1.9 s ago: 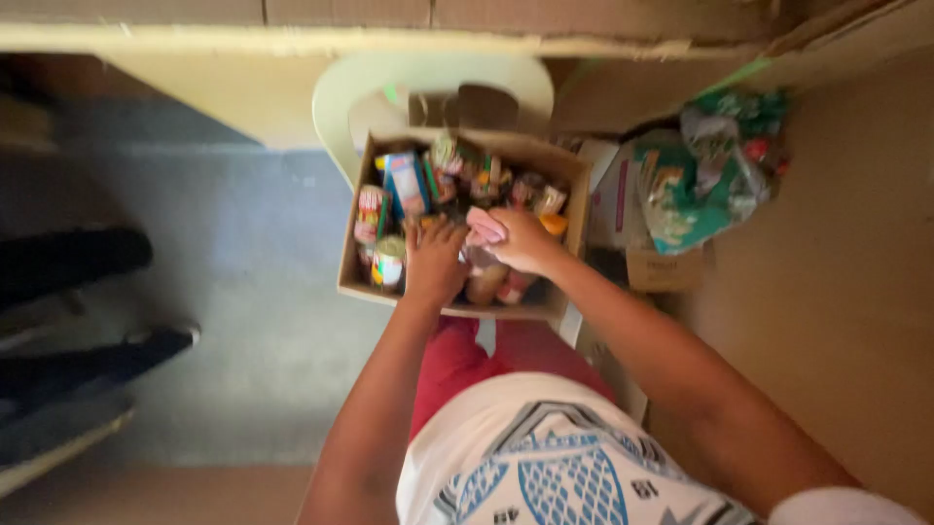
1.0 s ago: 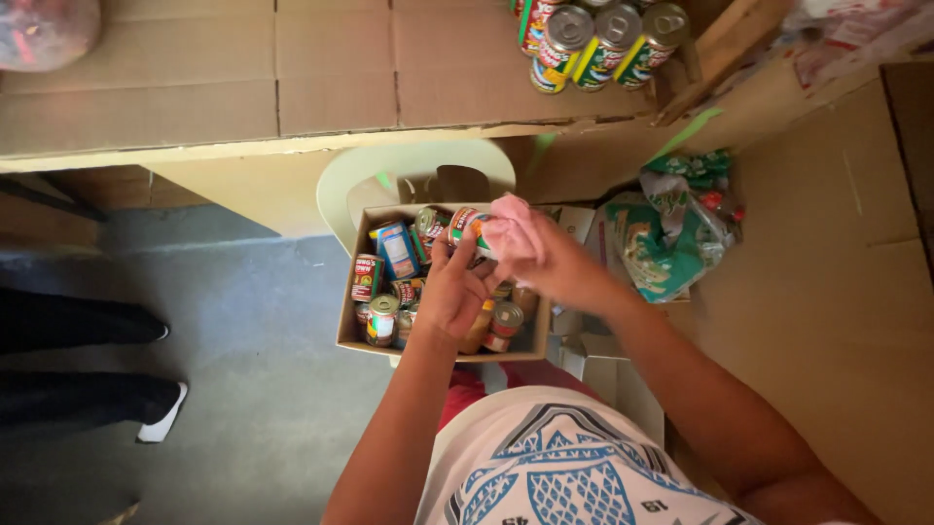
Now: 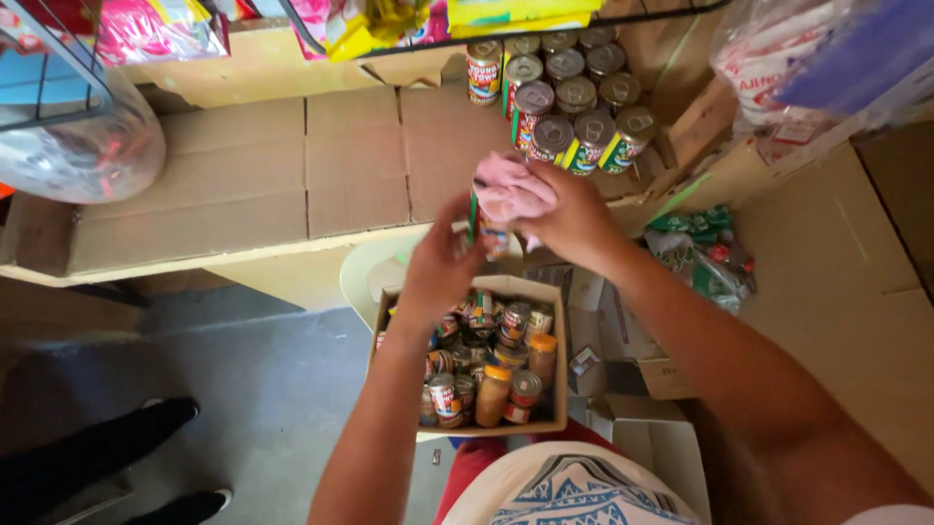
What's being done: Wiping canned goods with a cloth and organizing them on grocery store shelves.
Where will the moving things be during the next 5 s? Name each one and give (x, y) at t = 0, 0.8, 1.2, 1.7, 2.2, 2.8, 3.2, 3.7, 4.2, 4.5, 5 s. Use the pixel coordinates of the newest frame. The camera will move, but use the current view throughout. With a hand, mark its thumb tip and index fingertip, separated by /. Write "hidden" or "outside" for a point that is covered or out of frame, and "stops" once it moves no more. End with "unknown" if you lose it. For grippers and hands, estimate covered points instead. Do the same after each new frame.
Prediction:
pink cloth: (511, 190) (515, 86) (490, 219) (456, 315) (467, 307) (480, 287) (504, 304) (539, 281) (503, 187) (495, 194) (487, 214)
red sardine can: (492, 226) (491, 102) (486, 76) stops
red sardine can: hidden hidden hidden (434, 315) (440, 314) (459, 307) (454, 310) (460, 285) (484, 126) stops
left hand: (491, 238)/(468, 193) (503, 108)/(488, 83) (452, 205)/(447, 184) (445, 328)/(419, 311) (453, 326)/(435, 299) (454, 296)/(463, 278) (418, 288)/(450, 285) (441, 261)/(442, 253) (493, 141)/(477, 98) (479, 150)/(452, 113) (491, 154)/(464, 95)
right hand: (507, 224)/(504, 164) (502, 65)/(509, 61) (503, 246)/(492, 203) (450, 311)/(447, 308) (472, 324)/(457, 292) (476, 316)/(474, 271) (513, 324)/(496, 289) (553, 298)/(533, 277) (485, 187)/(507, 109) (478, 193)/(501, 122) (464, 193)/(500, 132)

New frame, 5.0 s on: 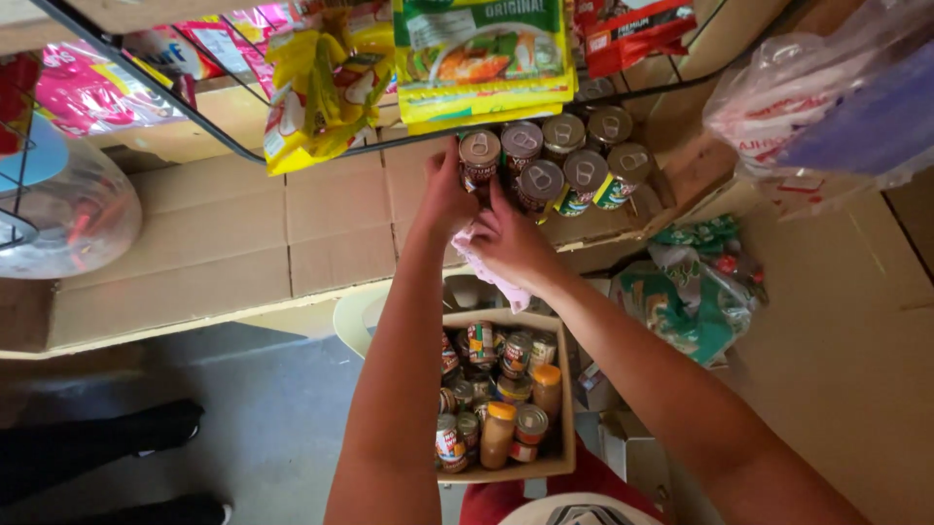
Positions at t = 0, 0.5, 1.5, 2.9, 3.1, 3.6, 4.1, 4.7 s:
pink cloth: (485, 260) (485, 296) (385, 373) (466, 350) (470, 359) (529, 255) (544, 241) (496, 314)
red sardine can: hidden hidden (370, 386) (439, 336) (458, 344) (488, 203) (498, 183) (497, 178)
left hand: (485, 189)/(451, 131) (449, 262)/(447, 239) (392, 384)/(372, 376) (431, 329)/(436, 327) (453, 317)/(468, 304) (518, 216)/(472, 188) (512, 209)/(471, 161) (441, 291)/(426, 273)
right hand: (458, 241)/(492, 171) (484, 302)/(468, 273) (386, 374)/(379, 349) (463, 362)/(454, 325) (476, 359)/(462, 315) (502, 256)/(507, 221) (531, 237)/(536, 207) (481, 321)/(482, 291)

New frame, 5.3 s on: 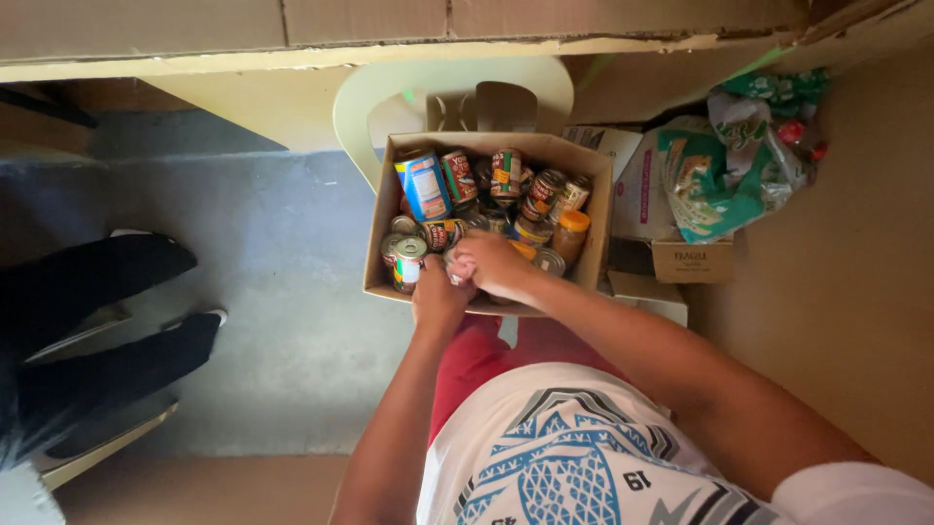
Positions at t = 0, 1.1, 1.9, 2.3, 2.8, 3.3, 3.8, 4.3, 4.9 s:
pink cloth: (458, 267) (734, 117) outside outside outside (498, 189) (414, 255) (476, 205) (901, 35)
red sardine can: (450, 280) (598, 96) hidden hidden hidden hidden hidden hidden hidden
red sardine can: (409, 262) (409, 262) (409, 262) (409, 262) (409, 262) (409, 262) (401, 261) (455, 226) outside
left hand: (474, 279)/(439, 269) (668, 156)/(631, 80) outside outside outside (436, 202)/(417, 175) (426, 266)/(396, 248) (453, 193)/(476, 173) (742, 22)/outside
right hand: (472, 271)/(457, 258) (683, 138)/(727, 56) outside outside outside (473, 191)/(473, 148) (416, 268)/(400, 240) (476, 244)/(461, 185) (885, 49)/outside

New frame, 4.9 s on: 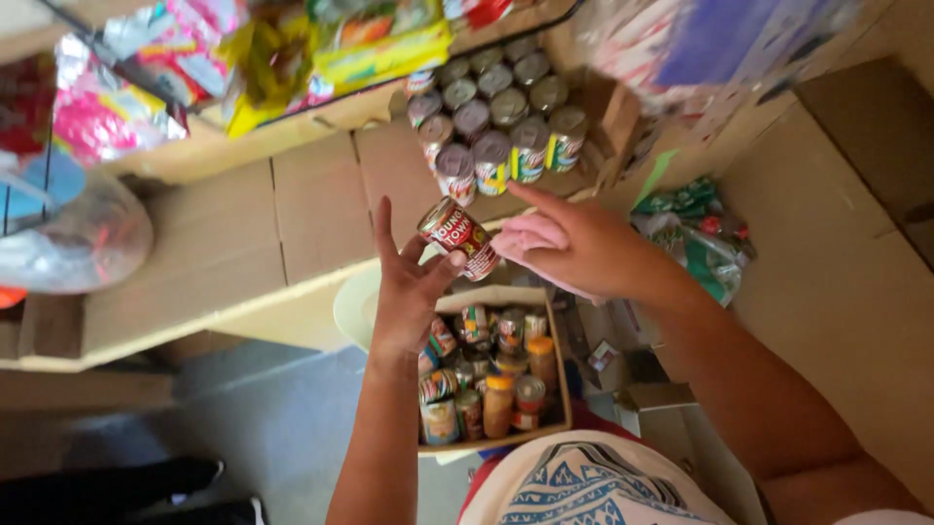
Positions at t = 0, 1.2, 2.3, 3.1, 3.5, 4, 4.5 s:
pink cloth: (531, 241) (514, 81) (501, 104) (454, 321) (396, 376) (432, 354) (473, 287)
red sardine can: hidden hidden hidden hidden (391, 400) (404, 358) (440, 301)
left hand: (459, 257)/(394, 200) (426, 60)/(418, 31) (398, 10)/outside (425, 335)/(421, 331) (423, 408)/(395, 378) (427, 364)/(400, 337) (462, 323)/(445, 286)
right hand: (523, 249)/(512, 184) (455, 45)/(456, 2) (470, 58)/(466, 34) (432, 314)/(439, 304) (395, 380)/(391, 373) (415, 331)/(405, 340) (467, 267)/(447, 270)

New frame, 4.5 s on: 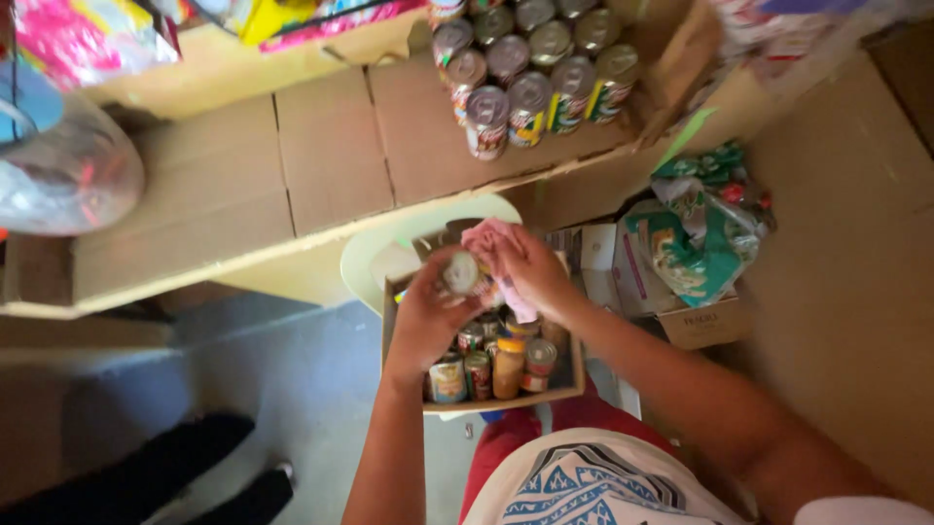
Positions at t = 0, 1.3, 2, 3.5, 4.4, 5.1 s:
pink cloth: (501, 262) outside (508, 83) (420, 316) (561, 211) (584, 52)
red sardine can: hidden hidden hidden (399, 340) (529, 252) outside
left hand: (488, 302)/(470, 260) (513, 23)/outside (485, 96)/(484, 66) (411, 343)/(382, 330) (506, 227)/(522, 224) outside
right hand: (495, 240)/(472, 242) outside (481, 39)/(502, 7) (413, 322)/(409, 309) (541, 223)/(547, 221) (552, 19)/outside

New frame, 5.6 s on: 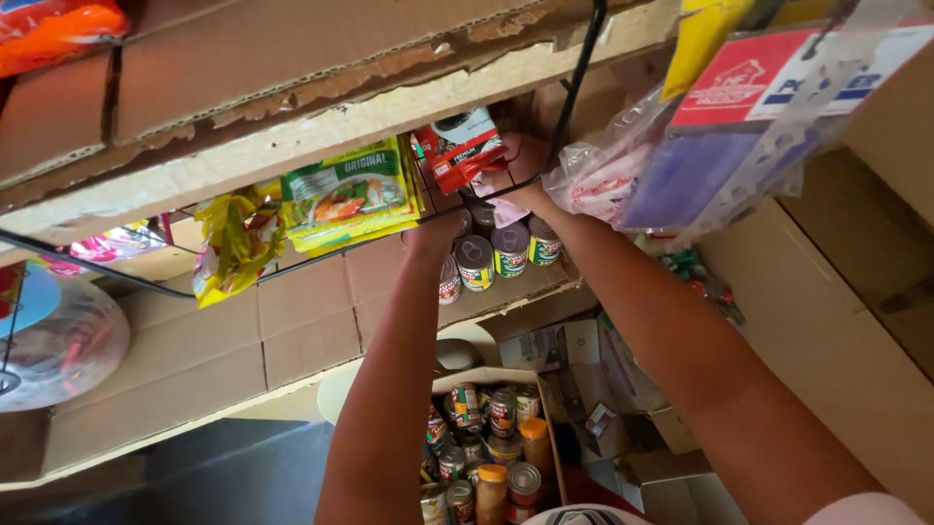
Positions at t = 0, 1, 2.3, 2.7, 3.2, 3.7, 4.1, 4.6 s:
pink cloth: (501, 197) (446, 231) (447, 425) (457, 412) (469, 354) (509, 304) (480, 214) (470, 200)
red sardine can: hidden hidden (441, 444) (438, 441) (452, 412) (430, 273) (442, 191) hidden
left hand: (462, 199)/(453, 179) (380, 224)/(376, 213) (438, 416)/(440, 425) (448, 449)/(433, 439) (437, 411)/(435, 376) (456, 292)/(401, 260) (413, 218)/(376, 184) (398, 195)/(394, 183)
right hand: (478, 171)/(482, 156) (405, 191)/(409, 145) (442, 416)/(439, 414) (453, 400)/(452, 389) (478, 343)/(477, 356) (490, 273)/(498, 259) (444, 185)/(447, 139) (431, 179)/(436, 122)

